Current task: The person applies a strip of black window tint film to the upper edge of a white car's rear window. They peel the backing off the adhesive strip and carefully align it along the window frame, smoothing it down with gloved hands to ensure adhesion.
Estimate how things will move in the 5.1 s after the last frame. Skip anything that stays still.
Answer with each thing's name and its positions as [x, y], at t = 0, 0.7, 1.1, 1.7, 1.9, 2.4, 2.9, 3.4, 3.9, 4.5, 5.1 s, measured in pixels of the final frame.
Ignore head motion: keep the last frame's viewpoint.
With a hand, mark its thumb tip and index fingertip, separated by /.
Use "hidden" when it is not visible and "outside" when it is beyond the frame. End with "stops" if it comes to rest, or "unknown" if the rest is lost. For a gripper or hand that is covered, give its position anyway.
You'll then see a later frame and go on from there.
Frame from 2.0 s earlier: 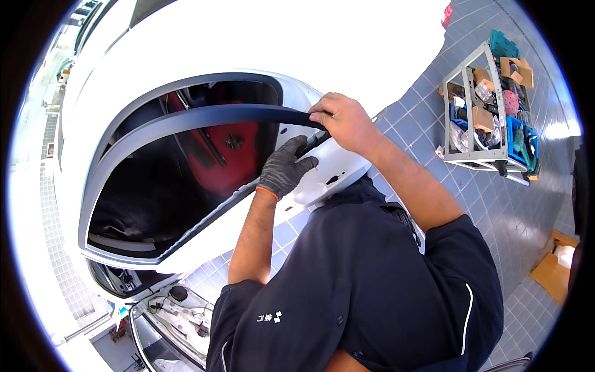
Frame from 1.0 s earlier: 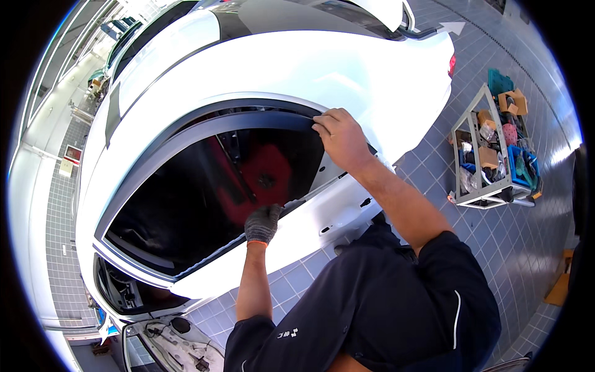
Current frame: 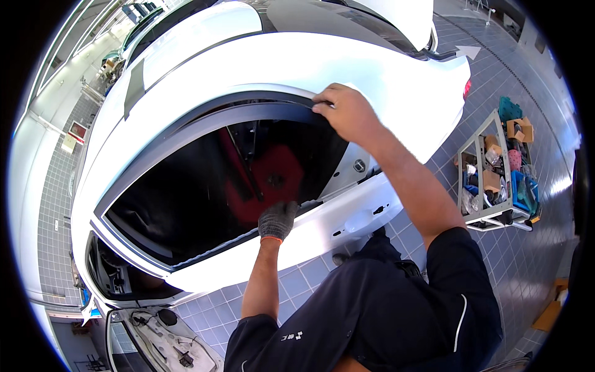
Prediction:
white rear car door with black window frame: [296, 228] [281, 237] [287, 234] [297, 232] [300, 233] [309, 234] [317, 229] [313, 233] [310, 238] [267, 252] [243, 259]
left hand: [296, 206]/[289, 208] [298, 206]/[293, 209] [297, 209]/[294, 208] [296, 210]/[289, 212] [296, 214]/[288, 215] [296, 216]/[290, 218] [291, 217]/[284, 219] [279, 227]/[278, 224] [281, 226]/[281, 222] [238, 234]/[237, 235] [238, 235]/[239, 238]
right hand: [318, 109]/[319, 103] [275, 107]/[277, 100] [278, 100]/[280, 92] [320, 114]/[324, 113] [334, 124]/[336, 124] [392, 161]/[392, 160] [381, 154]/[381, 146] [385, 170]/[386, 166] [398, 170]/[396, 162] [251, 119]/[249, 110] [227, 119]/[223, 108]

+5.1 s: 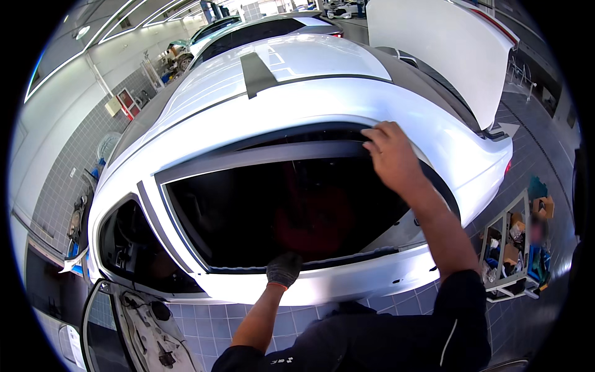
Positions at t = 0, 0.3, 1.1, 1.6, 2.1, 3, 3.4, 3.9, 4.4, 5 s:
white rear car door with black window frame: [316, 279] [309, 278] [292, 279] [291, 278] [280, 279] [270, 282] [269, 281] [274, 280] [290, 278] [295, 279]
left hand: [298, 257]/[295, 260] [300, 260]/[297, 262] [257, 266]/[257, 265] [257, 266]/[256, 266] [259, 266]/[259, 265] [262, 264]/[261, 263] [262, 266]/[261, 266] [259, 266]/[259, 266] stops
right hand: [368, 144]/[367, 134] [347, 142]/[351, 142] [330, 139]/[334, 135] [298, 146]/[301, 136] [297, 143]/[302, 136] [261, 147]/[266, 139] [239, 154]/[244, 146] [258, 148]/[268, 143] [272, 144]/[281, 139] [389, 139]/[394, 139]

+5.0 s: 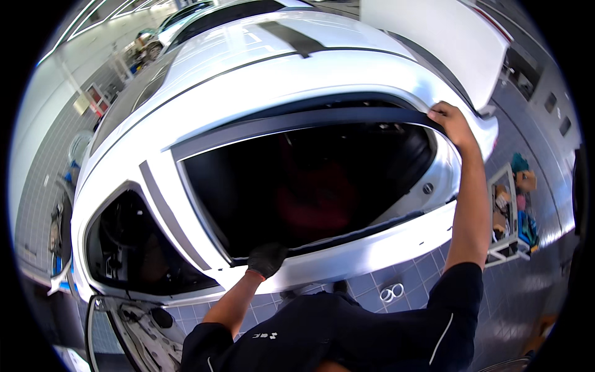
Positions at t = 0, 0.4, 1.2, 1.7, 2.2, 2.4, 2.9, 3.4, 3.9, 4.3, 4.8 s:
white rear car door with black window frame: [344, 253] [311, 261] [295, 266] [286, 267] [285, 268] [279, 269] [283, 265] [312, 268] [307, 259] [315, 258] [325, 258]
left hand: [285, 250]/[281, 251] [293, 253]/[291, 251] [297, 266]/[295, 253] [297, 265]/[294, 253] [298, 264]/[295, 252] [296, 263]/[293, 252] [297, 262]/[293, 250] [298, 262]/[294, 251] [298, 260]/[297, 252] [300, 261]/[299, 252] [297, 263]/[293, 251]
right hand: [428, 112]/[429, 113] [243, 134]/[244, 126] [266, 122]/[269, 118] [206, 139]/[215, 131] [187, 146]/[194, 140] [186, 151]/[191, 142] [194, 156]/[188, 144] [200, 167]/[203, 158] [215, 161]/[213, 152] [217, 150]/[218, 142] [241, 158]/[246, 141]

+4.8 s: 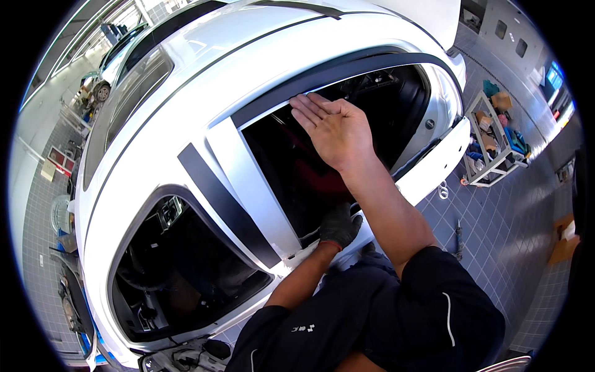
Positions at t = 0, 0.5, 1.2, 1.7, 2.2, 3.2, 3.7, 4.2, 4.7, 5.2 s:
white rear car door with black window frame: [404, 191] [404, 189] [376, 217] [373, 215] [398, 194] [421, 175] [420, 175] [426, 171] [442, 158] [449, 153]
left hand: [359, 219]/[350, 210] [359, 218]/[349, 209] [358, 218]/[348, 207] [357, 216]/[346, 206] [357, 215]/[346, 208] [362, 69]/[340, 62] [384, 67]/[360, 60] [384, 64]/[367, 59] [398, 65]/[383, 55] [421, 69]/[405, 53]
right hand: [328, 104]/[308, 96] [321, 90]/[303, 89] [354, 80]/[332, 78] [350, 82]/[334, 80] [353, 76]/[352, 57] [378, 68]/[383, 56] [391, 62]/[388, 53] [386, 67]/[391, 56] [407, 67]/[407, 58] [427, 69]/[419, 56]

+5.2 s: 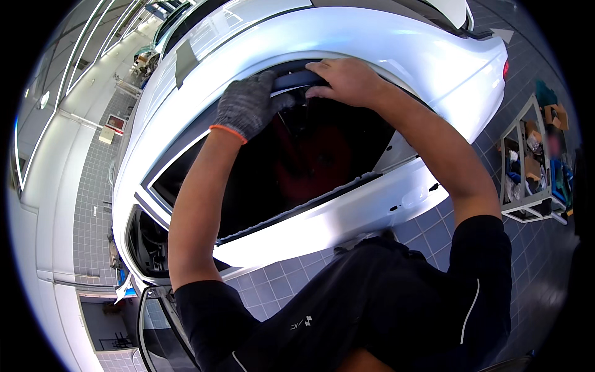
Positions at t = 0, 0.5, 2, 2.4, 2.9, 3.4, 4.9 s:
white rear car door with black window frame: [311, 219] [321, 217] [351, 211] [364, 209] [357, 207] [357, 209] [396, 184]
left hand: [290, 98]/[271, 78] [294, 90]/[277, 80] [359, 88]/[346, 76] [391, 103]/[377, 86] [411, 112]/[399, 97] [416, 114]/[406, 100] [448, 158]/[447, 143]
right hand: [308, 91]/[312, 67] [311, 90]/[325, 77] [378, 100]/[392, 92] [403, 113]/[415, 102] [419, 120]/[425, 104] [424, 123]/[434, 117] [441, 161]/[434, 146]

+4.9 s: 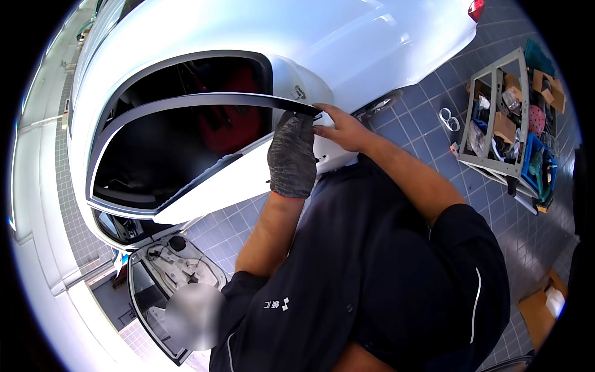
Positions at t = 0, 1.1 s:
white rear car door with black window frame: [232, 177] [212, 192]
left hand: [308, 134]/[309, 113] [178, 108]/[176, 99]
right hand: [313, 130]/[316, 105] [327, 123]/[326, 104]

